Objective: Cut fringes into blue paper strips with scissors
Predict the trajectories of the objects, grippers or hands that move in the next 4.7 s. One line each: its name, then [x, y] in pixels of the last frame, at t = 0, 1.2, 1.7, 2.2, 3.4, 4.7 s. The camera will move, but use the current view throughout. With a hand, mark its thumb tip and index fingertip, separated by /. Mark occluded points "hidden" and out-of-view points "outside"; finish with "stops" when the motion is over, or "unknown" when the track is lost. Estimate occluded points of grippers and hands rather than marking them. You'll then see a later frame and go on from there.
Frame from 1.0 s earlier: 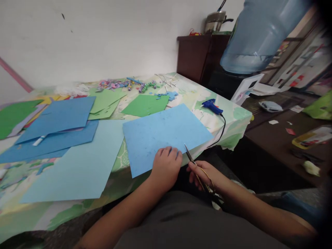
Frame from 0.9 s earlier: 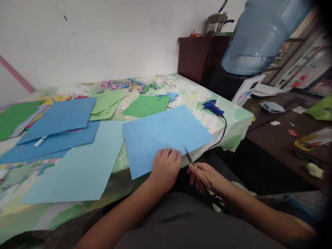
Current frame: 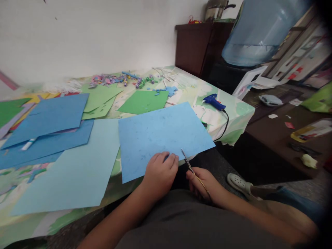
gold-handled scissors: [193, 174] [192, 169] [184, 181] [191, 189] [173, 187] [171, 186]
large blue paper sheet: [163, 138] [157, 130] [156, 133] [160, 134] [163, 136] [161, 136]
left hand: [174, 165]/[178, 158] [168, 150]/[177, 163] [155, 162]/[149, 168] [158, 162]/[152, 170] [152, 168]/[144, 173] [151, 168]/[142, 174]
right hand: [184, 170]/[189, 183] [182, 174]/[180, 170] [178, 188]/[178, 192] [186, 194]/[189, 204] [163, 181]/[166, 195] [162, 189]/[171, 197]

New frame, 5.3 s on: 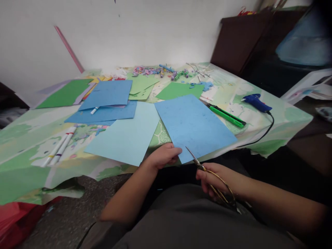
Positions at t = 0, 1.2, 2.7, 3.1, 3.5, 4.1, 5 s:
gold-handled scissors: [205, 172] [205, 162] [201, 166] [197, 164] [192, 166] stops
left hand: [182, 151]/[177, 154] [185, 152]/[178, 155] [187, 153]/[177, 158] [181, 139]/[178, 150] [172, 140]/[170, 150] [173, 140]/[171, 151] [173, 141]/[175, 149]
right hand: [194, 171]/[200, 181] [189, 147]/[201, 171] [192, 163]/[198, 175] [189, 165]/[195, 173] [184, 167]/[191, 176] [184, 169]/[191, 177] [185, 168]/[186, 166]

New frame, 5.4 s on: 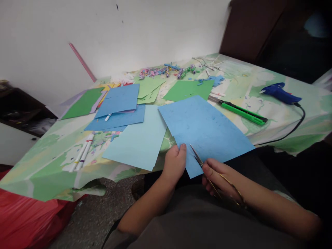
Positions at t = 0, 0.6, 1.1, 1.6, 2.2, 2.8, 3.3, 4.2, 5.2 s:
gold-handled scissors: [207, 172] [207, 166] [203, 168] [200, 167] [200, 166] [200, 167] [200, 164] [240, 134] [183, 98]
large blue paper sheet: [204, 132] [211, 135] [209, 135] [207, 136] [210, 137] [211, 135] [210, 133] [203, 129] [204, 128]
small blue paper strip: hidden hidden hidden hidden hidden hidden hidden [196, 157] [169, 123]
left hand: [184, 144]/[187, 152] [192, 149]/[199, 153] [192, 150]/[198, 156] [191, 151]/[194, 160] [192, 153]/[193, 162] [193, 152]/[194, 161] [192, 149]/[194, 158] [191, 138]/[192, 147] [176, 115]/[177, 113]
right hand: [201, 164]/[204, 178] [192, 158]/[201, 170] [190, 162]/[198, 170] [188, 164]/[195, 171] [188, 164]/[191, 168] [192, 166]/[194, 169] [191, 166]/[193, 166] [221, 120]/[213, 120] unknown

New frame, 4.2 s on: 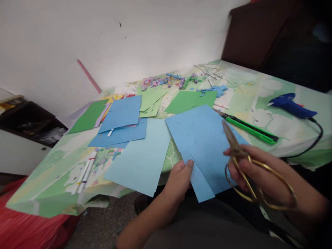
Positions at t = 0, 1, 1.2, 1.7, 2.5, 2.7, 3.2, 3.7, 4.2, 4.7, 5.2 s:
gold-handled scissors: [247, 166] [184, 112] [179, 108] [188, 116] [189, 124] [189, 125] [189, 126] [190, 127] [190, 128] [191, 127] [192, 125]
small blue paper strip: [199, 180] [170, 145] [166, 127] [169, 126] [169, 136] [170, 137] [169, 138] [171, 138] [171, 139] [171, 140] [170, 136]
left hand: [194, 158]/[194, 168] [177, 137]/[177, 133] [175, 119]/[175, 115] [178, 116]/[178, 115] [179, 120]/[180, 122] [180, 121]/[183, 124] [181, 123]/[182, 127] [183, 124]/[183, 130] [184, 127]/[184, 132] [184, 128]/[184, 131] [178, 121]/[178, 127]

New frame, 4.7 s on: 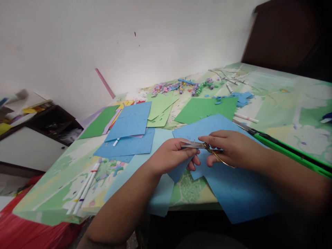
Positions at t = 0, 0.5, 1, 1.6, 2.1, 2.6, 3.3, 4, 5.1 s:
left hand: [200, 151]/[199, 155] [191, 141]/[191, 148] [195, 150]/[195, 154] [197, 152]/[198, 158] [199, 156]/[198, 161] [198, 151]/[198, 160] [202, 154]/[200, 160] [199, 150]/[199, 152] [197, 152]/[198, 156]
right hand: [206, 163]/[197, 141] [204, 159]/[195, 139] [208, 169]/[194, 147] [210, 174]/[196, 147] [210, 174]/[197, 146] [210, 172]/[193, 144] [210, 174]/[195, 145] [207, 166]/[196, 142] [210, 173]/[196, 145]

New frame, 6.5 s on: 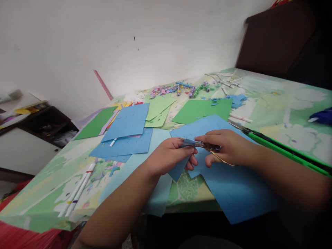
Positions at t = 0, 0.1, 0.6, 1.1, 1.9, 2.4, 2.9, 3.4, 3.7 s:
right hand: [206, 166]/[193, 141] [206, 164]/[192, 140] [204, 165]/[192, 144] [206, 165]/[194, 142] [207, 168]/[199, 150] [209, 169]/[193, 147] [207, 169]/[193, 144] [203, 163]/[196, 141] [203, 166]/[198, 147]

